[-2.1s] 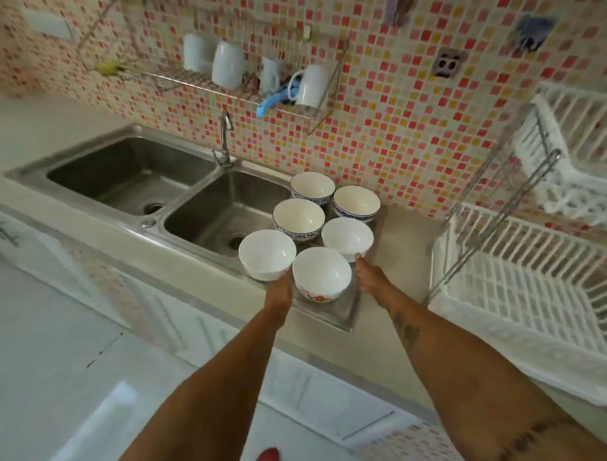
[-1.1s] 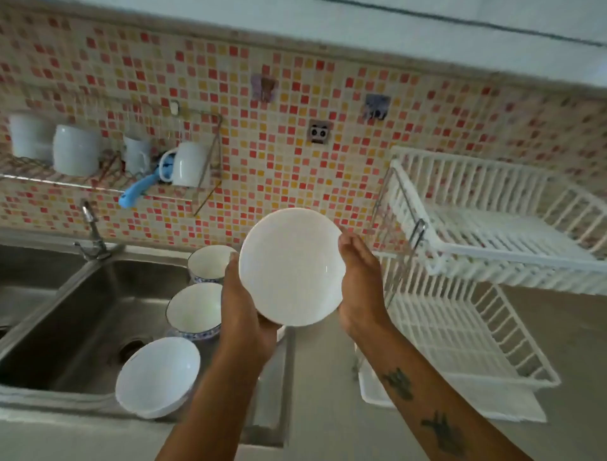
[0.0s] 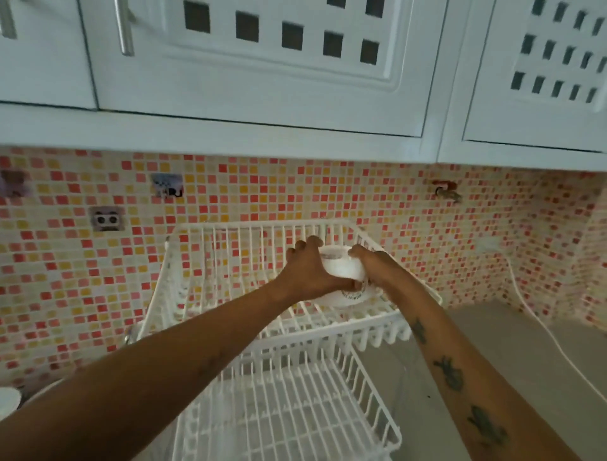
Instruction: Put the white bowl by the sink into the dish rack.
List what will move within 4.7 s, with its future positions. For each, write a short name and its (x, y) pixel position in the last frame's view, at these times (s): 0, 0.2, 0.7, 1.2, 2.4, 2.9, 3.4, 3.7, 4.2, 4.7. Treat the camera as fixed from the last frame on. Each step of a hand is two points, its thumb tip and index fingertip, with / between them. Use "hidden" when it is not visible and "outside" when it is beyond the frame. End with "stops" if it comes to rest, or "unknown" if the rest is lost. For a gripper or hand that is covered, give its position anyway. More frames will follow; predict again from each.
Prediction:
white bowl with printed design: (341, 276) (347, 288) (354, 287) hidden hidden hidden (338, 299) stops
white bowl with cartoon animals: hidden hidden hidden hidden outside outside (210, 240) (330, 223) (351, 264) (352, 284)
left hand: (358, 285)/(324, 249) (363, 306)/(326, 256) (361, 308)/(325, 250) (14, 234)/(48, 267) outside unknown
right hand: (347, 248)/(352, 261) (355, 264)/(358, 266) (367, 258)/(369, 262) (56, 217)/(40, 221) outside outside (251, 203)/(246, 194) (389, 191)/(357, 198) (360, 242)/(365, 248) (369, 268)/(361, 268)

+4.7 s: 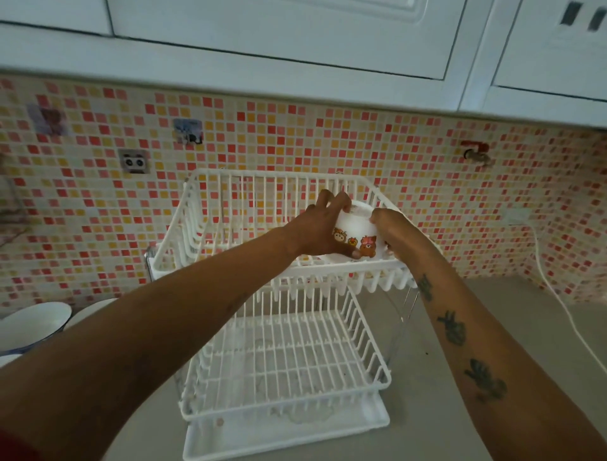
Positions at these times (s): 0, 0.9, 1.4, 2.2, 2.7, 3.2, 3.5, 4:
white bowl with orange bear: (75, 388) (75, 388) (75, 388) (69, 388) outside (242, 153) (339, 166) (355, 208)
left hand: (356, 257)/(345, 210) outside outside (21, 381)/(41, 390) unknown
right hand: (373, 218)/(367, 218) outside (27, 336)/(54, 336) (79, 344)/(95, 349) outside (282, 102)/(269, 99) (391, 140)/(371, 153) (375, 183)/(377, 190)

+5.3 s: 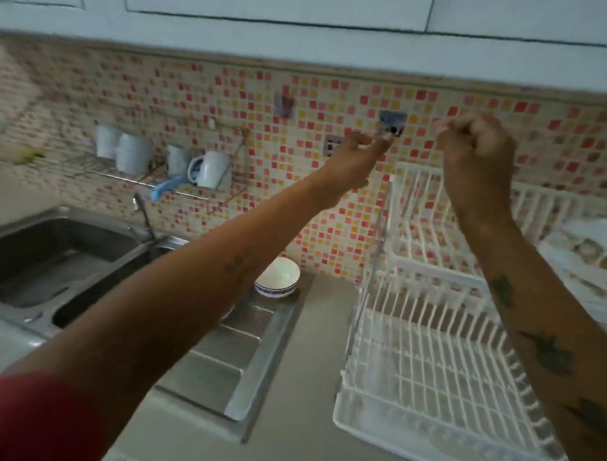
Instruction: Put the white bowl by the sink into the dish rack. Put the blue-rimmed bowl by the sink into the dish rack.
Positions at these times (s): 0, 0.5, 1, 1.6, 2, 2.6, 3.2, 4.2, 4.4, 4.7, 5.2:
blue-rimmed floral bowl: (209, 300) (209, 300) (209, 300) (207, 300) (215, 242) (432, 151) (472, 210) (453, 246) (457, 245) (452, 250) (452, 250)
left hand: (390, 142)/(375, 150) (145, 216)/(150, 231) (163, 275)/(176, 286) (173, 276)/(187, 279) (168, 225)/(190, 227) (387, 113)/(428, 140) (498, 213)/(450, 192) (459, 272)/(445, 203) (463, 274)/(448, 207) (436, 174)/(418, 140) (242, 220)/(240, 233)
right hand: (439, 126)/(429, 132) (214, 216)/(212, 229) (223, 278)/(227, 282) (224, 278)/(225, 281) (237, 208)/(237, 211) (494, 99)/(477, 96) (501, 172)/(481, 200) (479, 230)/(468, 238) (478, 227)/(472, 233) (436, 144)/(437, 137) (249, 202)/(255, 206)

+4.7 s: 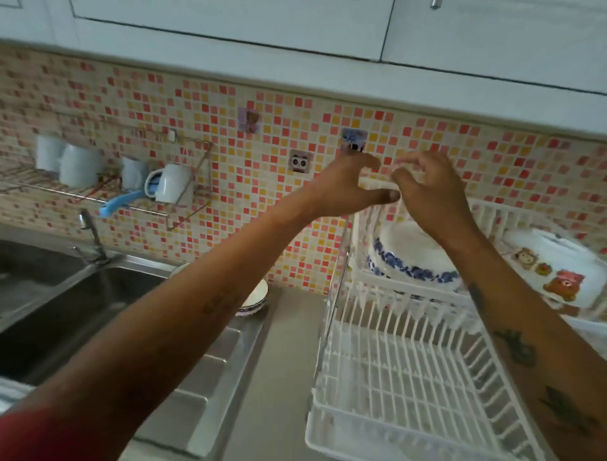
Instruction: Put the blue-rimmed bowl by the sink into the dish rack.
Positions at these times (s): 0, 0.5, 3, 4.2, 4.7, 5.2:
blue-rimmed patterned bowl: (253, 298) (253, 298) (386, 171) (426, 240) (425, 244) (407, 249)
left hand: (397, 192)/(379, 160) (206, 238)/(204, 251) (348, 133)/(374, 150) (434, 283)/(415, 211) (425, 285)/(412, 214) (403, 212)/(380, 165)
right hand: (395, 164)/(396, 157) (214, 219)/(220, 222) (444, 137)/(430, 144) (441, 223)/(435, 232) (436, 229)/(431, 236) (409, 171)/(424, 146)

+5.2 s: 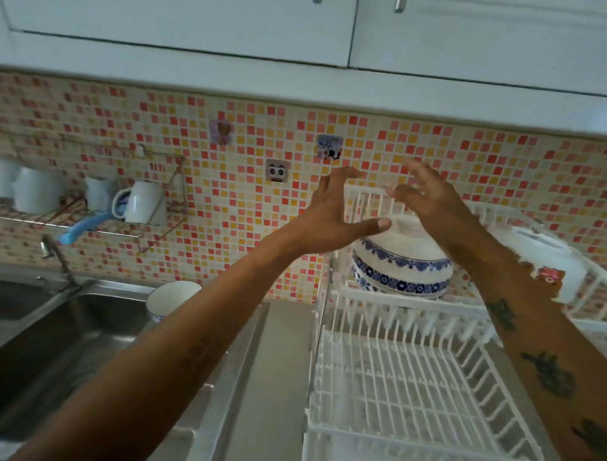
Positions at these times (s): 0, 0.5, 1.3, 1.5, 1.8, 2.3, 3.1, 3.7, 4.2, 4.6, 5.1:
blue-rimmed floral bowl: (173, 300) (173, 300) (171, 300) (174, 302) (176, 303) (185, 288) (312, 181) (433, 193) (421, 223) (415, 235) (406, 238)
left hand: (383, 220)/(356, 173) (161, 245)/(157, 256) (145, 290)/(149, 298) (151, 295)/(154, 298) (149, 307)/(155, 296) (160, 288)/(162, 280) (264, 157)/(315, 185) (448, 222)/(416, 153) (433, 259)/(409, 187) (421, 268)/(404, 205) (414, 204)/(391, 195)
right hand: (387, 178)/(399, 151) (131, 211)/(143, 192) (183, 291)/(202, 296) (190, 299)/(201, 295) (193, 308)/(199, 295) (204, 290)/(208, 274) (354, 190)/(353, 146) (506, 134)/(443, 171) (444, 193)/(426, 206) (435, 205)/(420, 220) (431, 217)/(416, 230)

